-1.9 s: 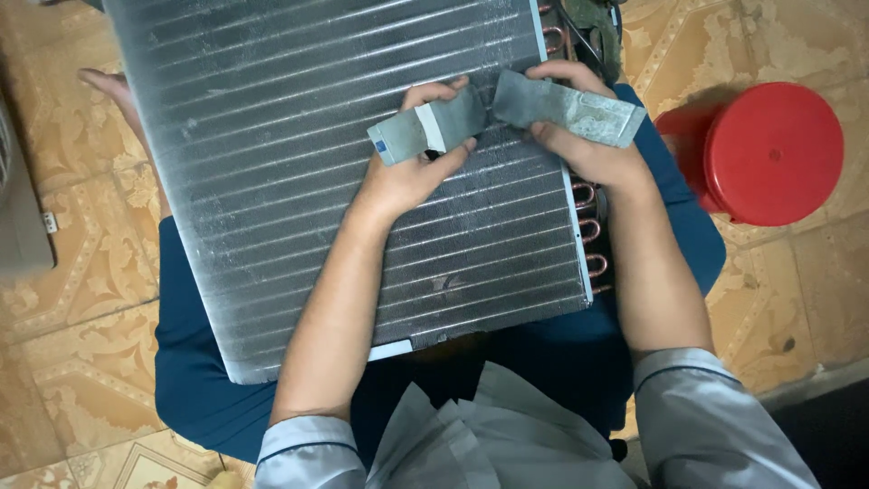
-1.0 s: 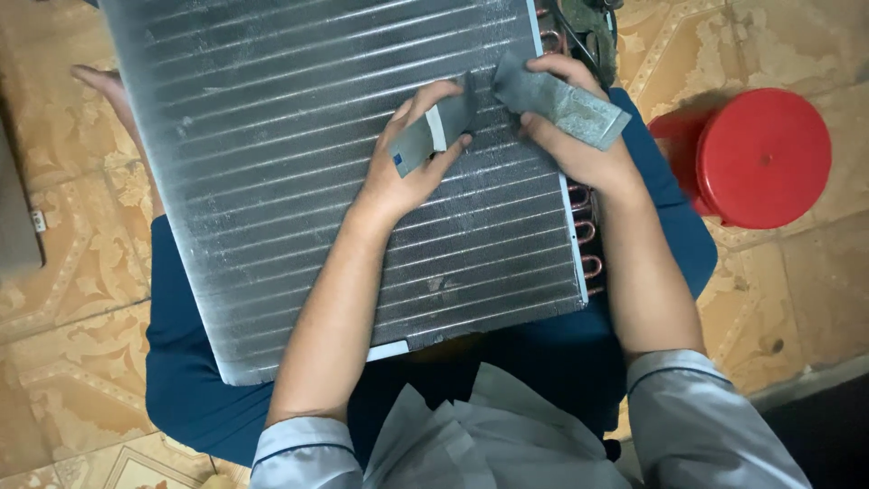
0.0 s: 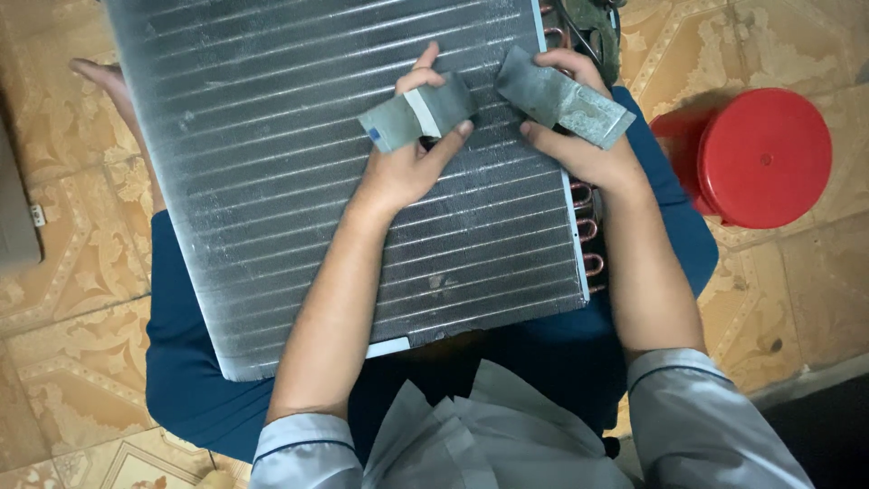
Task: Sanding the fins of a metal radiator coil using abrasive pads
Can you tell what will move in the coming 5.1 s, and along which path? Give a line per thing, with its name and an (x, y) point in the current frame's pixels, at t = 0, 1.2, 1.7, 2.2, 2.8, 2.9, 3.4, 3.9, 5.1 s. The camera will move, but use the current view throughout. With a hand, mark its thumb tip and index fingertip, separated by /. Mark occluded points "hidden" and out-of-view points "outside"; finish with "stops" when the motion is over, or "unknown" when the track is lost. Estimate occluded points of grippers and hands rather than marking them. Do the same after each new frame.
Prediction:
grey abrasive strip with white band and blue mark: (418, 114) (366, 101) (211, 101) (145, 186) (114, 203) (121, 205) (181, 196) (199, 194) (200, 188)
plain grey-green abrasive strip: (563, 98) (570, 27) (405, 18) (296, 121) (302, 138) (309, 139) (317, 165) (319, 161) (315, 154)
left hand: (463, 129)/(444, 80) (412, 105)/(376, 55) (223, 84)/(201, 46) (174, 182)/(158, 154) (138, 196)/(123, 174) (144, 197)/(129, 176) (222, 194)/(190, 167) (243, 193)/(209, 164) (252, 190)/(211, 162)
right hand: (532, 134)/(540, 61) (534, 44)/(519, 7) (360, 24)/(354, 42) (274, 158)/(244, 111) (282, 166)/(249, 122) (286, 166)/(255, 124) (299, 195)/(264, 149) (297, 193)/(262, 146) (296, 189)/(260, 144)

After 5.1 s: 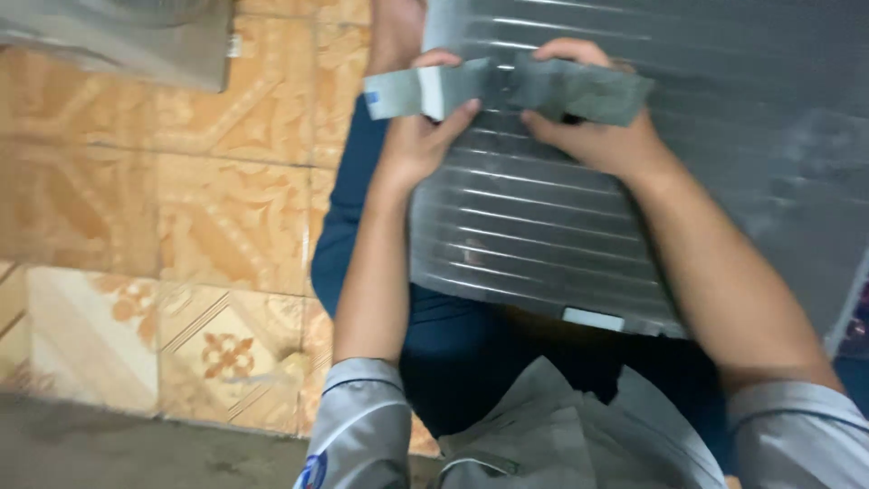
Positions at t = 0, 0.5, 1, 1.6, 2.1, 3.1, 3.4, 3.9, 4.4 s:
plain grey-green abrasive strip: (580, 90) (570, 92) (571, 92) (571, 94) (559, 101) (565, 95) (564, 97) (562, 104) (546, 123)
right hand: (528, 122)/(536, 60) (524, 124)/(534, 64) (520, 123)/(533, 61) (521, 123)/(533, 67) (513, 126)/(524, 72) (517, 125)/(528, 69) (516, 126)/(527, 69) (514, 129)/(522, 71) (513, 136)/(512, 83)

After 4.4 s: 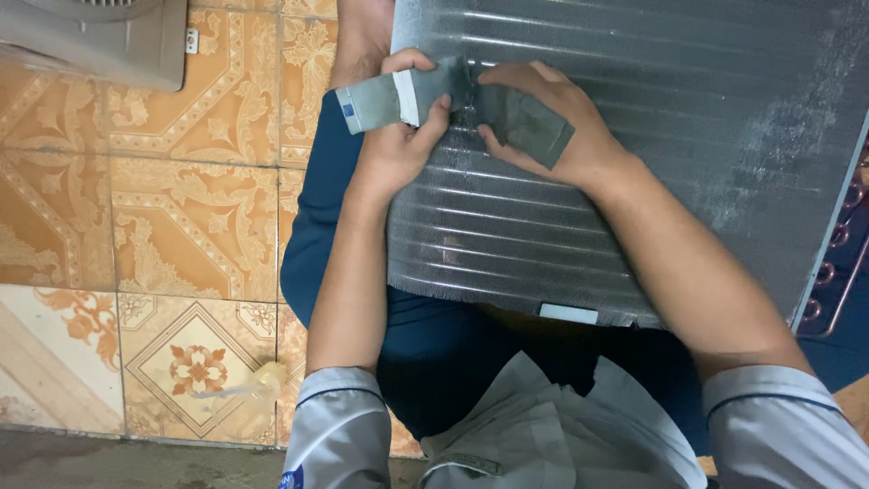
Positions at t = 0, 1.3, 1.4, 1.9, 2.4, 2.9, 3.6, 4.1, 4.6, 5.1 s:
plain grey-green abrasive strip: (521, 121) (531, 118) (529, 118) (529, 118) (531, 118) (535, 116) (532, 110) (534, 101) stops
left hand: (440, 99)/(431, 66) (422, 107)/(423, 74) (422, 106)/(424, 73) (421, 108)/(424, 73) (425, 108)/(427, 72) (425, 107)/(428, 75) (424, 105)/(425, 73) (422, 100)/(423, 71) (424, 93)/(419, 63) (428, 89)/(419, 60)
right hand: (488, 135)/(486, 79) (485, 148)/(497, 101) (484, 151)/(496, 108) (484, 153)/(496, 112) (483, 150)/(497, 111) (486, 148)/(495, 108) (484, 144)/(494, 95) (484, 133)/(497, 87) (485, 120)/(503, 77) (487, 122)/(500, 78)

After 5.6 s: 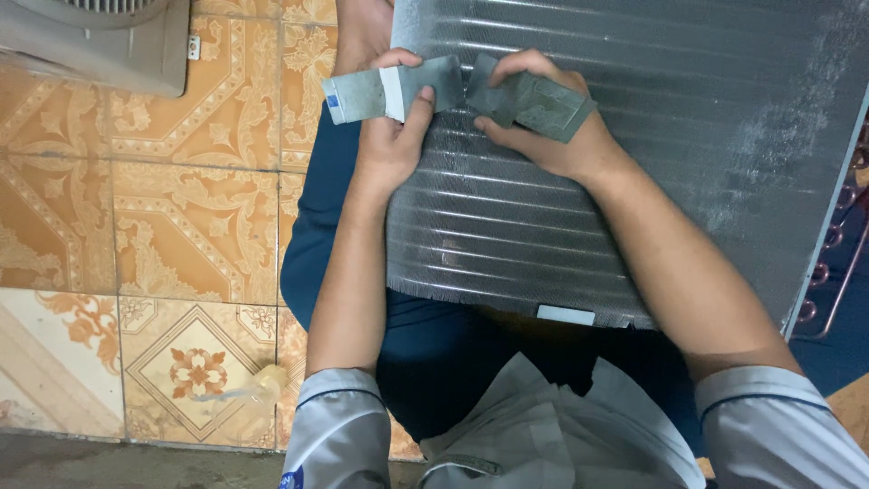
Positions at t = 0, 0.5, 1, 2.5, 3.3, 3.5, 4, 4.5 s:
grey abrasive strip with white band and blue mark: (392, 91) (392, 91) (377, 86) (393, 93) (359, 82) (384, 105) (361, 93) (376, 100)
plain grey-green abrasive strip: (530, 99) (528, 104) (537, 94) (523, 103) (565, 70) (587, 60) (534, 112) (524, 117)
left hand: (425, 91)/(416, 63) (427, 95)/(417, 64) (412, 87)/(403, 61) (437, 97)/(415, 63) (375, 78)/(375, 56) (411, 110)/(407, 83) (394, 100)/(392, 85) (410, 109)/(392, 82)
right hand: (483, 127)/(495, 82) (485, 131)/(493, 86) (487, 124)/(499, 80) (478, 125)/(484, 72) (510, 104)/(525, 53) (526, 92)/(543, 49) (488, 134)/(496, 74) (481, 150)/(479, 90)

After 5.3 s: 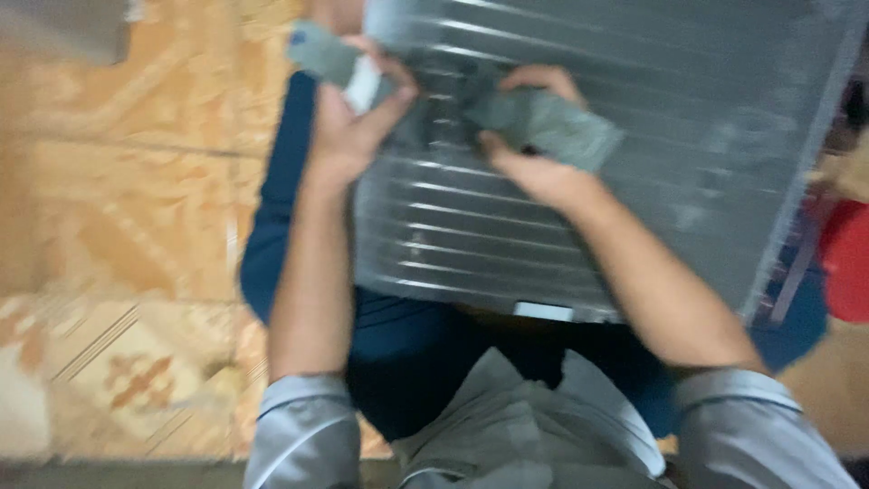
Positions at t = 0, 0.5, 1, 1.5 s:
right hand: (486, 138)/(506, 86) (488, 130)/(524, 81) (496, 112)/(529, 62) (498, 113)/(529, 55)

